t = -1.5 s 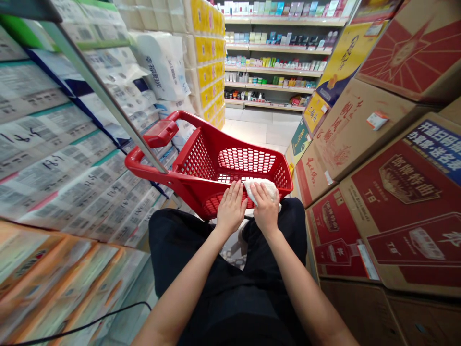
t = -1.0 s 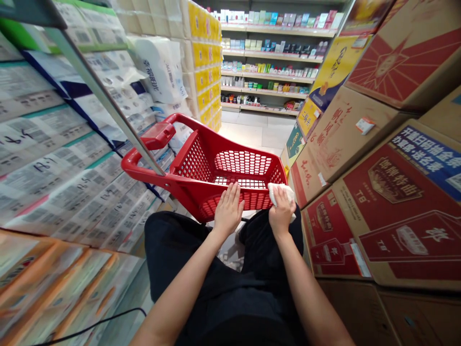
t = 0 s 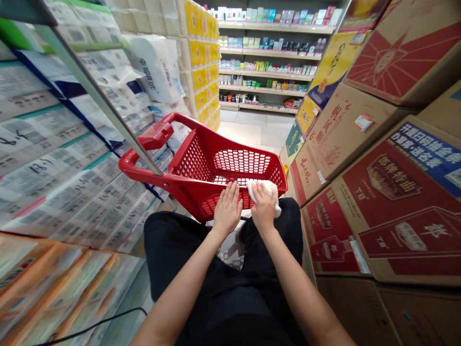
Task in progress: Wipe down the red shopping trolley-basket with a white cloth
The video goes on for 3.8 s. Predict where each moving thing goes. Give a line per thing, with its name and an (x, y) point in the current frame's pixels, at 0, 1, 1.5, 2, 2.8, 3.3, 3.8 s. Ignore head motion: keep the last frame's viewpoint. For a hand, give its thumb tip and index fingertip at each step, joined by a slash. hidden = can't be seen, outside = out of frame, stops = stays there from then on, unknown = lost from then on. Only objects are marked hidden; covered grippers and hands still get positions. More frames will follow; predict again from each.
white cloth: (264, 191) (254, 190) (288, 192) (256, 190) (255, 190) (288, 192) (262, 190)
right hand: (257, 202)/(251, 184) (246, 200)/(239, 184) (286, 203)/(282, 186) (249, 201)/(241, 185) (245, 200)/(238, 184) (285, 203)/(279, 187) (259, 202)/(249, 186)

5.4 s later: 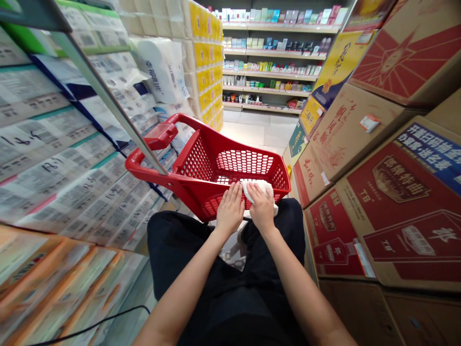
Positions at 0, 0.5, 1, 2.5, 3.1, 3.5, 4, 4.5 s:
white cloth: (260, 190) (289, 193) (278, 192) (258, 191) (289, 193) (258, 190) (290, 194) (270, 191)
right hand: (254, 202)/(245, 185) (282, 204)/(279, 186) (276, 206)/(268, 188) (249, 200)/(241, 184) (282, 204)/(278, 186) (252, 202)/(243, 186) (285, 204)/(281, 186) (266, 204)/(256, 187)

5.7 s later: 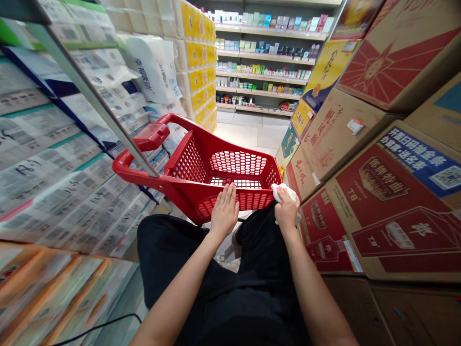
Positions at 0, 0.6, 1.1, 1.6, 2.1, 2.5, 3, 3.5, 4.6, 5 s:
white cloth: (285, 194) (274, 193) (258, 194) (287, 195) (253, 192) (287, 194) (252, 192) (291, 195) (262, 193) (277, 193)
right hand: (281, 204)/(276, 187) (270, 206)/(263, 187) (249, 203)/(244, 186) (283, 207)/(278, 190) (244, 202)/(235, 186) (285, 207)/(280, 189) (243, 202)/(235, 186) (286, 207)/(281, 190) (253, 203)/(246, 187) (275, 206)/(266, 189)

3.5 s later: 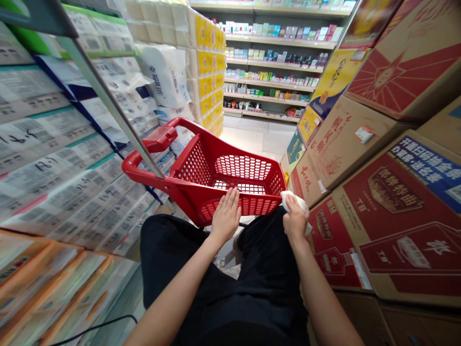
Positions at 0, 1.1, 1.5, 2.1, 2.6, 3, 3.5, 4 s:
white cloth: (295, 202) (265, 199) (281, 199) (255, 197) (287, 201) (260, 197) (281, 202) (277, 198)
right hand: (289, 214)/(284, 196) (256, 208)/(249, 191) (277, 213)/(270, 194) (247, 208)/(238, 192) (280, 211)/(276, 193) (254, 210)/(245, 193) (272, 210)/(267, 192) (275, 212)/(267, 194)

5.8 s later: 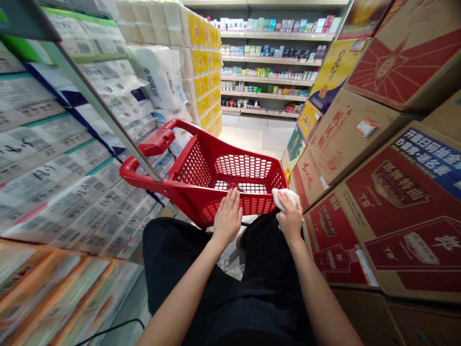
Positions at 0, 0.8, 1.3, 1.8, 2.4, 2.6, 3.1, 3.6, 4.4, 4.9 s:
red shopping trolley-basket: (219, 178) (219, 178) (213, 172) (214, 160) (218, 162) (216, 164) (215, 167) (210, 170) stops
white cloth: (286, 197) (286, 198) (283, 190) (254, 191) (215, 203) (209, 205) (210, 213) (255, 195) (256, 195) (233, 210)
left hand: (240, 209)/(240, 191) (240, 209)/(240, 191) (235, 199)/(233, 182) (215, 176)/(212, 165) (211, 183)/(205, 170) (203, 185)/(201, 171) (198, 189)/(196, 175) (207, 228)/(211, 211) stops
right hand: (283, 211)/(275, 193) (283, 211)/(275, 193) (282, 198)/(274, 188) (255, 198)/(247, 188) (215, 213)/(212, 197) (209, 218)/(206, 201) (210, 227)/(202, 212) (260, 208)/(248, 195) (261, 209)/(249, 193) (231, 224)/(218, 211)

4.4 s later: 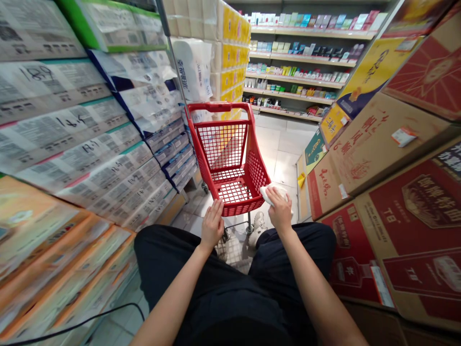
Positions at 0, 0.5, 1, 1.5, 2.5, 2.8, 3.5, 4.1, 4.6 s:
white cloth: (271, 193) (247, 204) (253, 203) (268, 196) (267, 199) (239, 205) (239, 208) (267, 199) (259, 198)
right hand: (274, 207)/(265, 190) (243, 217)/(233, 202) (244, 214)/(237, 197) (266, 207)/(257, 192) (262, 208)/(256, 192) (232, 219)/(223, 202) (230, 218)/(223, 202) (260, 210)/(254, 193) (260, 212)/(249, 197)

